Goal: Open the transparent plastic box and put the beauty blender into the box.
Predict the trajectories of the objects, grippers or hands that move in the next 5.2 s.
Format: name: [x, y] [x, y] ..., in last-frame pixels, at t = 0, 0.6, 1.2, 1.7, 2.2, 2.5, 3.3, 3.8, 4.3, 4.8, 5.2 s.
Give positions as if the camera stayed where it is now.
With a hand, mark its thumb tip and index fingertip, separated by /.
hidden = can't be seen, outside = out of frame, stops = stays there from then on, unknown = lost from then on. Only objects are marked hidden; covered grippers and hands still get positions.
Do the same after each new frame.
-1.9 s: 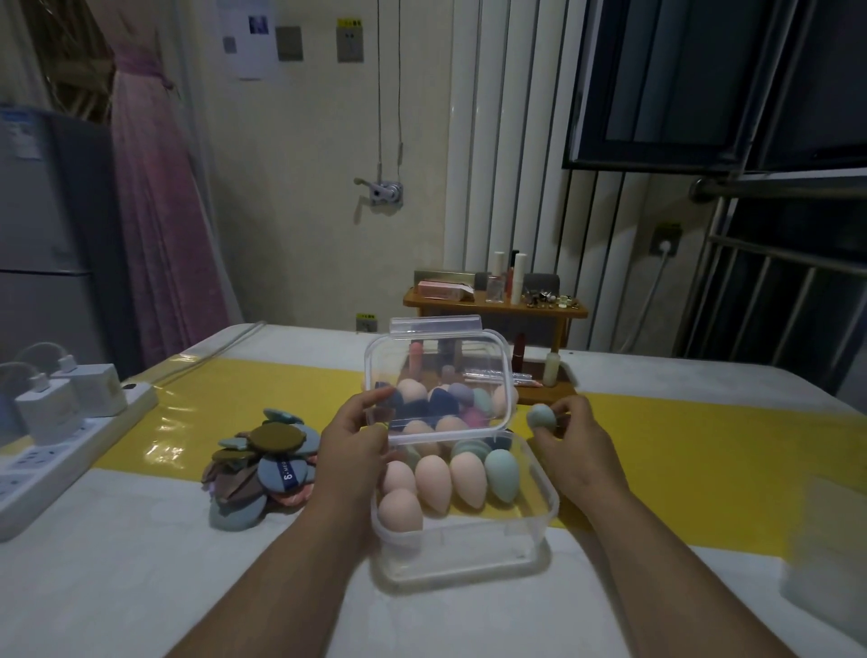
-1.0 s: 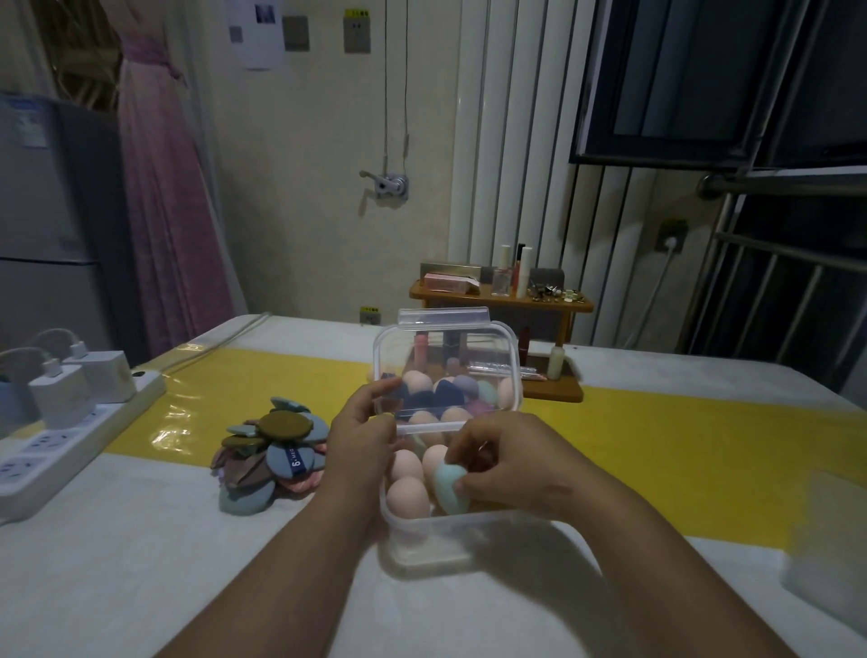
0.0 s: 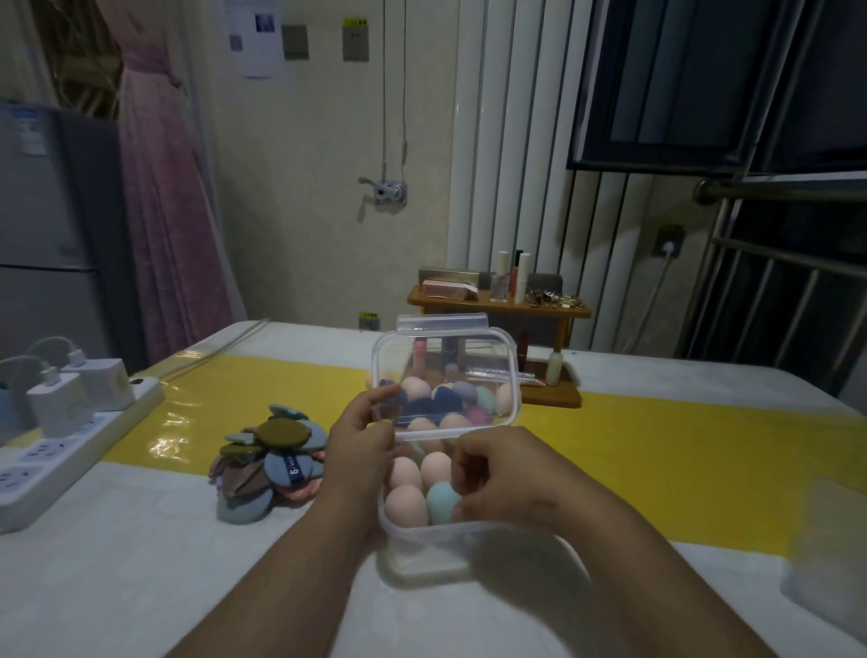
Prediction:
navy blue beauty blender: hidden hidden hidden [538, 435] [492, 415] [485, 472] [473, 499] stops
left hand: [387, 444]/[405, 389] [386, 440]/[405, 387] [380, 441]/[394, 385] [384, 444]/[400, 386] [385, 447]/[400, 385] [384, 444]/[400, 384] [386, 444]/[402, 384] [385, 444]/[400, 384] [385, 444]/[399, 384] [383, 440]/[386, 374] [389, 438]/[388, 372]
right hand: [454, 512]/[454, 489] [489, 409]/[496, 426] [500, 449]/[494, 408] [522, 443]/[533, 429] [497, 414]/[491, 405] [486, 471]/[479, 452] [477, 503]/[477, 489] [487, 488]/[484, 483] [536, 426]/[528, 422] [517, 434]/[516, 394] [504, 421]/[499, 394]

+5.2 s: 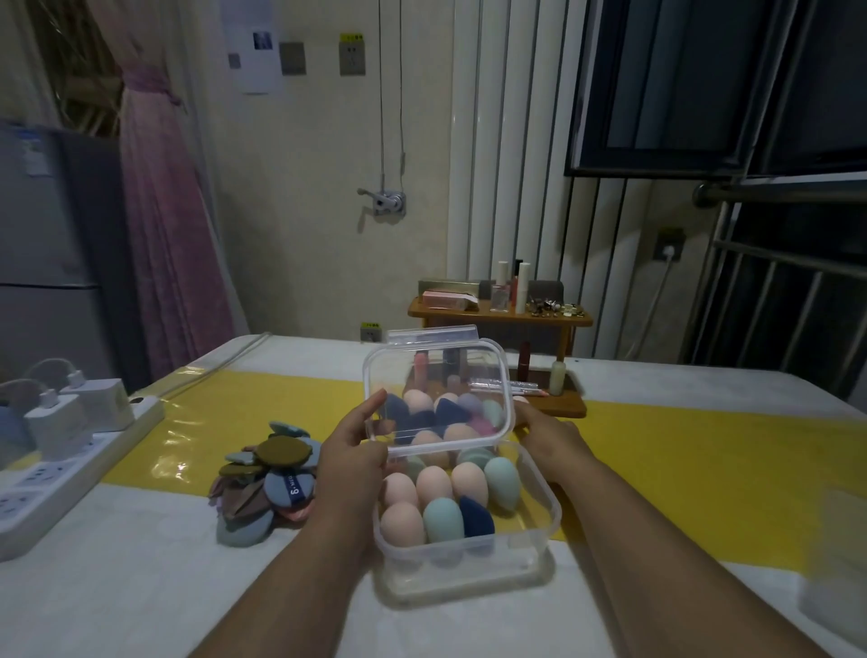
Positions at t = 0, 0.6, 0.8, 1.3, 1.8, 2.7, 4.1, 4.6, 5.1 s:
mint green beauty blender: [443, 520] [443, 519] [444, 519] [444, 519] [445, 519] [426, 523] [451, 520] [457, 531] hidden
pale pink beauty blender: [518, 410] [545, 404] [518, 425] [507, 507] [504, 514] [499, 527] [522, 517] hidden hidden
light blue beauty blender: hidden hidden hidden hidden hidden hidden [570, 442] [448, 496] [433, 525]
left hand: [391, 454]/[389, 387] [388, 455]/[391, 387] [390, 456]/[391, 389] [385, 459]/[391, 390] [384, 460]/[390, 392] [371, 456]/[387, 393] [391, 452]/[400, 393] stops
right hand: [508, 433]/[502, 406] [536, 396]/[557, 407] [504, 423]/[509, 394] [501, 487]/[498, 485] [501, 503]/[504, 488] [525, 465]/[512, 442] [560, 443]/[570, 417] [439, 498]/[432, 462] [420, 530]/[432, 502]

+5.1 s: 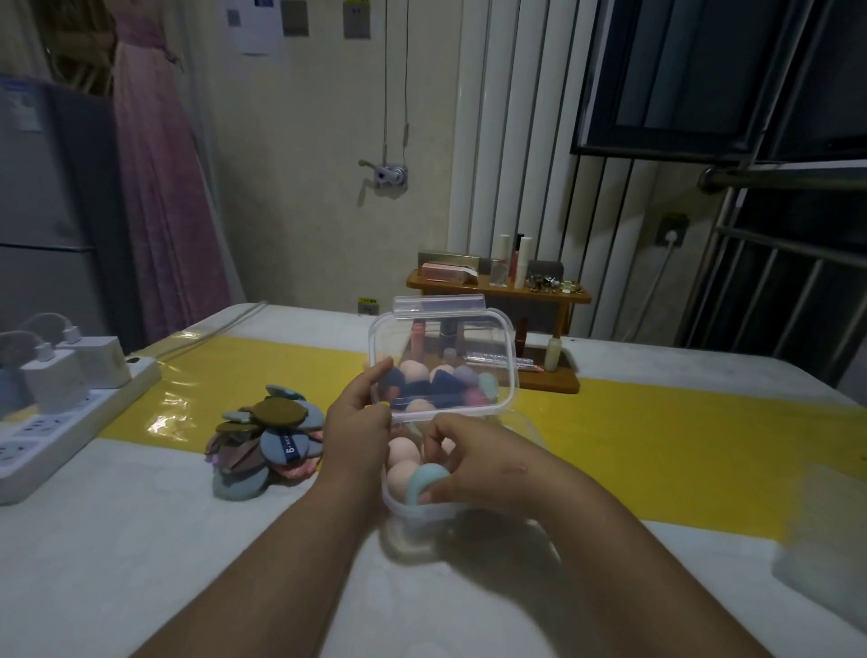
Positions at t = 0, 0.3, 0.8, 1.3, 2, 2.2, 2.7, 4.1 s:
clear plastic box with hinged lid: [458, 479] [457, 480] [459, 478] [457, 479] [445, 479] [447, 480] [446, 479] [424, 476]
mint green beauty blender: hidden hidden hidden hidden [424, 471] [427, 472] [428, 480] [405, 476]
navy blue beauty blender: hidden hidden hidden hidden [458, 482] [460, 483] hidden [438, 479]
pale pink beauty blender: hidden hidden hidden hidden [492, 479] [495, 479] hidden [473, 478]
light blue beauty blender: [425, 484] [412, 501] [411, 519] [411, 516] [393, 510] [397, 511] [395, 512] [369, 505]
left hand: [389, 419]/[397, 359] [385, 417]/[394, 357] [389, 422]/[397, 359] [391, 420]/[398, 358] [367, 418]/[383, 354] [371, 421]/[389, 356] [372, 423]/[386, 356] [341, 414]/[365, 359]
right hand: [412, 489]/[425, 463] [404, 478]/[409, 483] [411, 495]/[429, 485] [399, 472]/[416, 491] [521, 378]/[509, 376] [451, 413]/[449, 413] [429, 492]/[435, 465] [492, 429]/[478, 398]

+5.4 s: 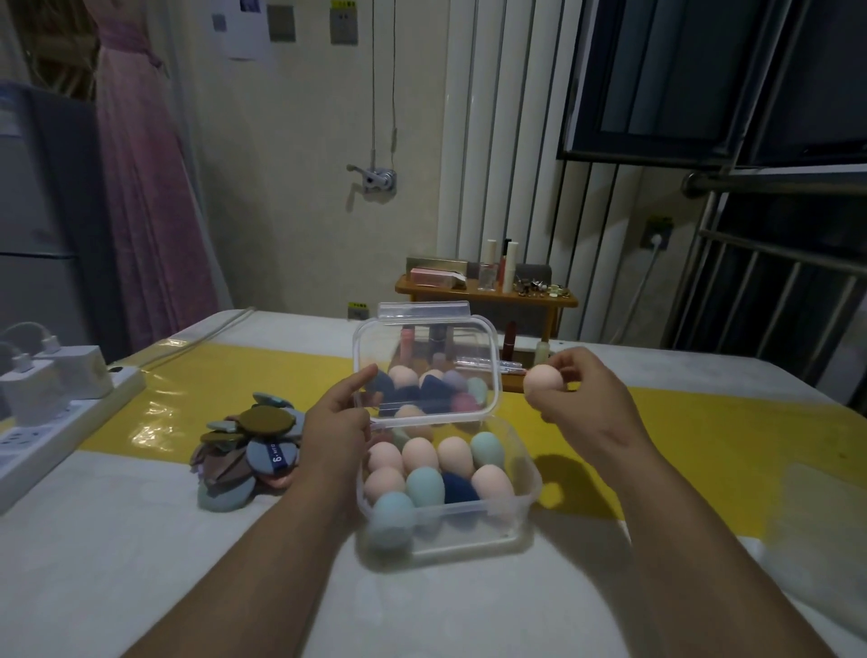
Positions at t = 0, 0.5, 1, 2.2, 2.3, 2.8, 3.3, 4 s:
clear plastic box with hinged lid: [446, 486] [445, 487] [445, 486] [444, 485] [443, 483] [432, 484] [418, 475] [434, 480]
mint green beauty blender: [425, 487] [416, 486] [416, 483] [418, 481] [420, 481] [410, 479] [397, 472] [415, 477]
navy blue beauty blender: [458, 488] hidden hidden hidden hidden [443, 484] [428, 475] [448, 480]
pale pink beauty blender: [492, 484] hidden hidden hidden hidden [478, 485] [462, 476] [482, 480]
light blue beauty blender: [392, 518] [393, 521] [393, 519] [392, 519] [393, 519] [379, 515] [367, 507] [385, 515]
peach beauty blender: [543, 385] [436, 493] [436, 510] [432, 518] [433, 518] [420, 514] [408, 506] [427, 511]
hot pink beauty blender: [463, 403] [463, 403] [463, 403] [463, 403] [463, 403] [463, 403] [489, 397] [526, 388]
left hand: [366, 425]/[379, 365] [366, 431]/[381, 366] [366, 431]/[381, 364] [367, 431]/[381, 366] [366, 431]/[383, 366] [349, 428]/[368, 363] [333, 419]/[350, 359] [353, 424]/[368, 363]
right hand: [527, 388]/[538, 370] [419, 458]/[424, 489] [403, 497]/[424, 489] [422, 491]/[431, 494] [427, 486]/[429, 495] [523, 381]/[513, 394] [457, 446]/[448, 405] [513, 389]/[528, 366]

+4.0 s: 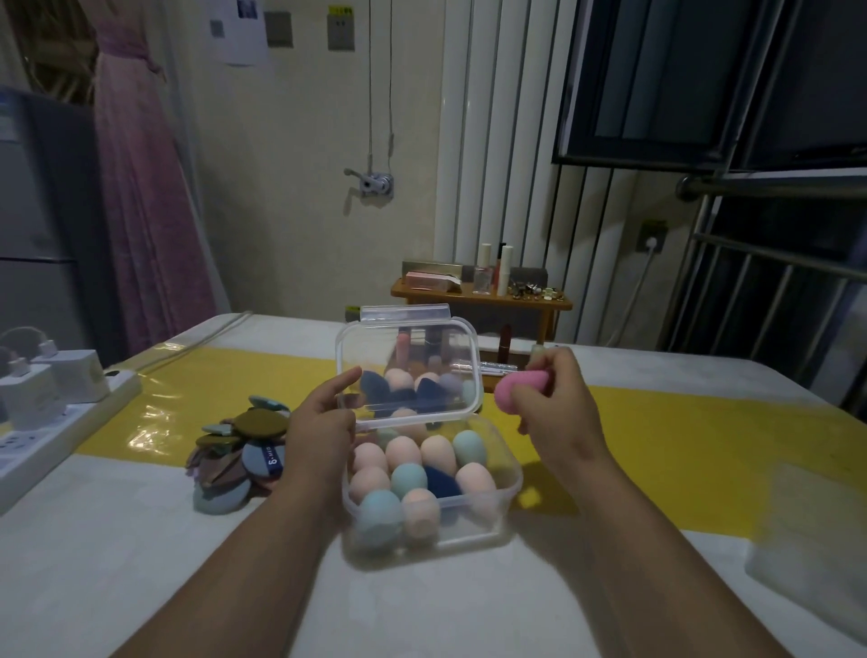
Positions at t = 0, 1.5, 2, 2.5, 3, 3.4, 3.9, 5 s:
clear plastic box with hinged lid: [428, 482] [433, 483] [432, 484] [431, 485] [419, 478] [413, 472] [417, 474] [420, 479]
mint green beauty blender: [409, 479] [414, 481] [415, 481] [413, 480] [396, 477] [392, 471] [397, 471] [403, 474]
navy blue beauty blender: [442, 482] [436, 479] [436, 480] [440, 480] [425, 475] [420, 468] [424, 469] [431, 472]
pale pink beauty blender: [475, 482] hidden hidden [478, 479] [461, 473] [456, 464] stops
peach beauty blender: [421, 513] [426, 515] [427, 516] [424, 514] [410, 507] [407, 500] [412, 502] [416, 506]
hot pink beauty blender: [519, 391] [457, 506] [459, 516] [459, 510] [445, 501] [442, 492] [446, 494] [453, 499]
mint green beauty blender: [471, 393] [471, 393] [471, 393] [471, 393] [471, 393] [468, 394] [492, 391] [475, 477]
left hand: [348, 427]/[363, 366] [354, 434]/[371, 368] [353, 434]/[369, 369] [350, 432]/[368, 369] [331, 428]/[349, 368] [322, 422]/[336, 367] [327, 424]/[342, 367] [339, 422]/[353, 361]
right hand: [505, 392]/[520, 369] [454, 496]/[444, 490] [451, 487]/[445, 477] [445, 438]/[436, 445] [509, 405]/[496, 397] [463, 424]/[469, 387] [494, 396]/[496, 389] [470, 473]/[458, 468]

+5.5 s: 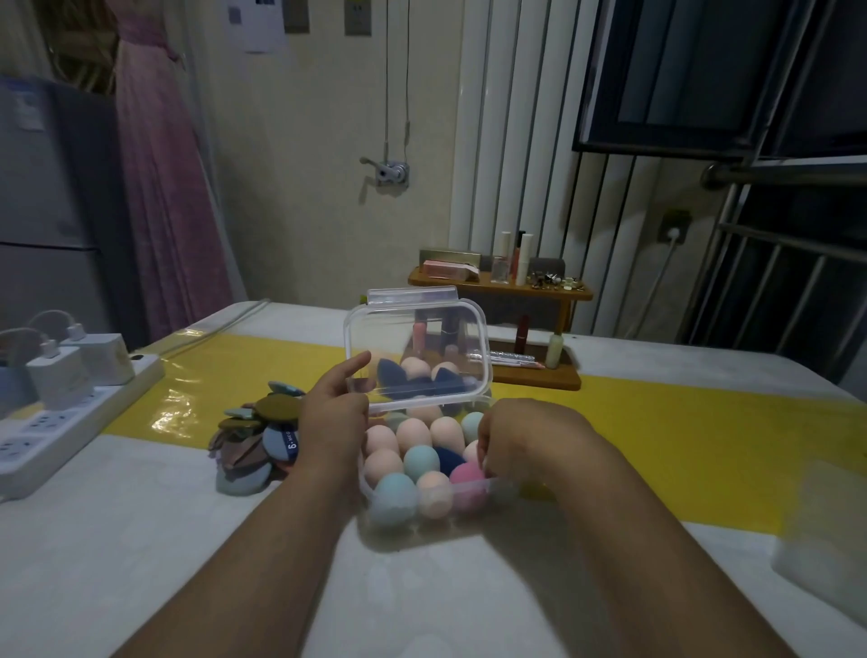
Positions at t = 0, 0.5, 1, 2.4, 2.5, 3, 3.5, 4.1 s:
clear plastic box with hinged lid: [439, 467] [439, 466] [440, 467] [464, 466] [467, 467] [478, 461] [480, 452] [478, 453]
mint green beauty blender: [421, 461] [422, 461] [421, 461] [443, 459] [447, 459] [459, 453] stops
navy blue beauty blender: [450, 460] [449, 458] [449, 459] [471, 458] [474, 459] [485, 456] [487, 449] [488, 457]
pale pink beauty blender: [474, 453] [473, 450] [472, 451] [502, 454] [505, 455] [522, 457] [521, 453] [519, 461]
light blue beauty blender: [394, 499] [395, 497] [394, 500] [412, 492] [417, 493] [423, 482] [422, 487] hidden
peach beauty blender: [435, 494] [435, 492] [435, 495] [451, 492] [456, 493] stops
hot pink beauty blender: [469, 486] [470, 482] [469, 485] [490, 485] [493, 486] [501, 483] [499, 489] [502, 480]
mint green beauty blender: [503, 486] [504, 486] [503, 488] [526, 487] [528, 488] [542, 493] [540, 498] hidden
left hand: [358, 410]/[372, 349] [360, 409]/[372, 348] [360, 410]/[371, 348] [400, 392]/[372, 341] [404, 396]/[393, 347] [385, 353]/[434, 374] [406, 424]/[430, 405] [447, 511]/[445, 416]
right hand: [490, 469]/[486, 454] [490, 472]/[486, 454] [495, 463]/[496, 444] [525, 399]/[523, 360] [520, 399]/[524, 364] [555, 367]/[524, 383] [516, 441]/[511, 401] [513, 523]/[489, 415]

